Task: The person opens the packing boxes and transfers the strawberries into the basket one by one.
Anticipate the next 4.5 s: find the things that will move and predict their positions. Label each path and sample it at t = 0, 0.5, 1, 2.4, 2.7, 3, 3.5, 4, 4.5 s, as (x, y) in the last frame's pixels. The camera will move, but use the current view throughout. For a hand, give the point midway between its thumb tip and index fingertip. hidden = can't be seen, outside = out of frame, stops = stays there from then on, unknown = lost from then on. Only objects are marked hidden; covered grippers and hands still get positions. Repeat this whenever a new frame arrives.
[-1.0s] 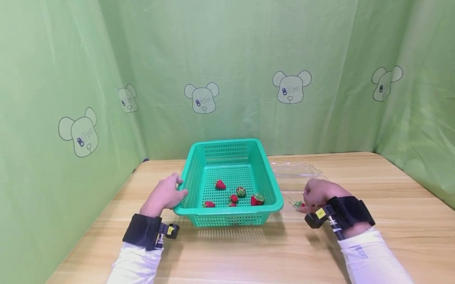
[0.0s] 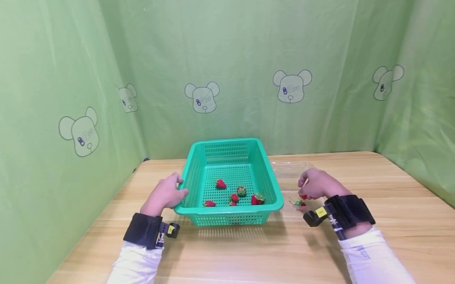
red strawberry with green leaves: (304, 196) (302, 194) (299, 191) (292, 187) (291, 186) (283, 188) (269, 193) (255, 198) (255, 198)
right hand: (310, 192) (307, 189) (305, 185) (299, 181) (296, 179) (293, 177) (282, 174) (284, 168) (297, 177)

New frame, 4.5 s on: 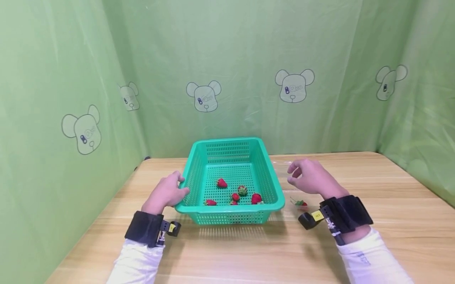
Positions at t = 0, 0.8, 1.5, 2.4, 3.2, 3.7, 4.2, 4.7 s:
red strawberry with green leaves: (301, 204) (301, 204) (301, 204) (299, 195) (296, 182) (294, 175) (289, 171) (283, 173)
right hand: (298, 177) (310, 199) (312, 206) (310, 198) (303, 186) (300, 179) (294, 175) (288, 176)

